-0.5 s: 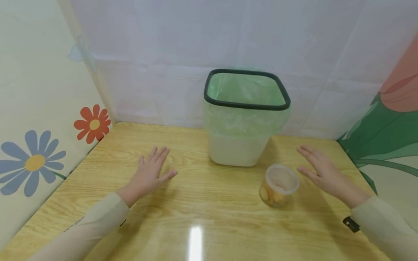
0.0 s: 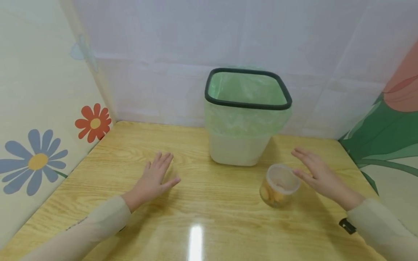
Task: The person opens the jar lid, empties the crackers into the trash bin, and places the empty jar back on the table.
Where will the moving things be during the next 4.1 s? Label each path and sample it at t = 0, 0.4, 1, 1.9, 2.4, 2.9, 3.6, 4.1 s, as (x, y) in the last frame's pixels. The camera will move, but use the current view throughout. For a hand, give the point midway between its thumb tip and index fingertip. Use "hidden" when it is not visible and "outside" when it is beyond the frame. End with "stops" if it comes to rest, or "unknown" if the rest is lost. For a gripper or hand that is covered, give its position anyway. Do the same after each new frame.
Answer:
clear plastic jar of crackers: (279, 187) (279, 187) (279, 187) (275, 190) (270, 190) (264, 191) (260, 189) (258, 188)
translucent round jar lid: (283, 178) (283, 178) (283, 178) (281, 181) (275, 182) (270, 183) (265, 182) (263, 180)
left hand: (169, 166) (176, 170) (184, 170) (192, 174) (194, 176) (197, 177) (202, 182) (209, 182)
right hand: (285, 162) (279, 165) (272, 169) (259, 179) (254, 181) (249, 182) (244, 181) (241, 179)

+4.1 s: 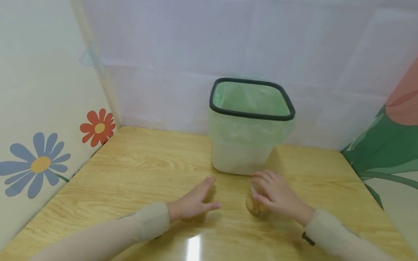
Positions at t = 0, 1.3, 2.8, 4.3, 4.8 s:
left hand: (211, 190) (228, 191) (245, 194) (261, 196) (260, 198)

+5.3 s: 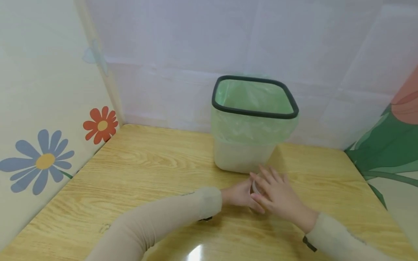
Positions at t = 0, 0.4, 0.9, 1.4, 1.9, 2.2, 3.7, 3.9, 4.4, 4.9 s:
left hand: (263, 195) (262, 198) (262, 200) (261, 202) (260, 202) (261, 202) (260, 200) (260, 201) (259, 202) (259, 194)
right hand: (244, 184) (244, 187) (246, 189) (246, 190) (246, 192) (246, 193) (245, 191) (246, 191) (246, 192) (245, 186)

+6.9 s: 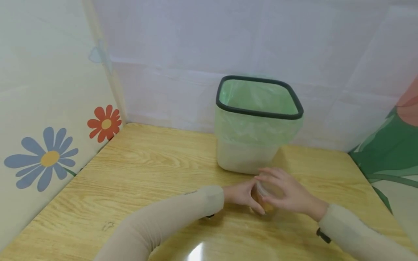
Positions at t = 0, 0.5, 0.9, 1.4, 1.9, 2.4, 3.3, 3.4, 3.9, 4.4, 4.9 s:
translucent round jar lid: (272, 186) (278, 183) (279, 183) (285, 183) (290, 183) (295, 182) (304, 184) (305, 184) (308, 186) (309, 189) (309, 192)
right hand: (251, 188) (257, 186) (258, 184) (265, 185) (271, 184) (275, 183) (283, 184) (283, 184) (286, 185) (288, 187) (288, 189)

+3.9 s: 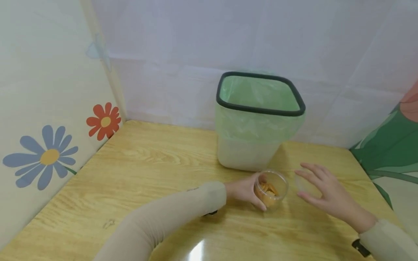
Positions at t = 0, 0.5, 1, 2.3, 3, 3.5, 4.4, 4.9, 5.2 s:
translucent round jar lid: (309, 184) (310, 187) (310, 190) (309, 194) (306, 197) (305, 198) stops
right hand: (287, 183) (289, 185) (289, 187) (290, 191) (288, 195) (286, 197) stops

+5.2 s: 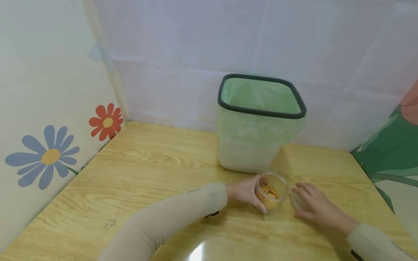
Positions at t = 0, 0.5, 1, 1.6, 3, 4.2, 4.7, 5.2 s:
clear plastic jar of crackers: (270, 193) (271, 193) (271, 193) (270, 191) (258, 185) (244, 177) (240, 179) (233, 177)
left hand: (261, 194) (261, 193) (261, 193) (261, 193) (250, 186) (236, 177) (232, 178) (225, 178)
right hand: (285, 201) (284, 202) (284, 203) (284, 203) (292, 193) (295, 187) (296, 184) (296, 183)

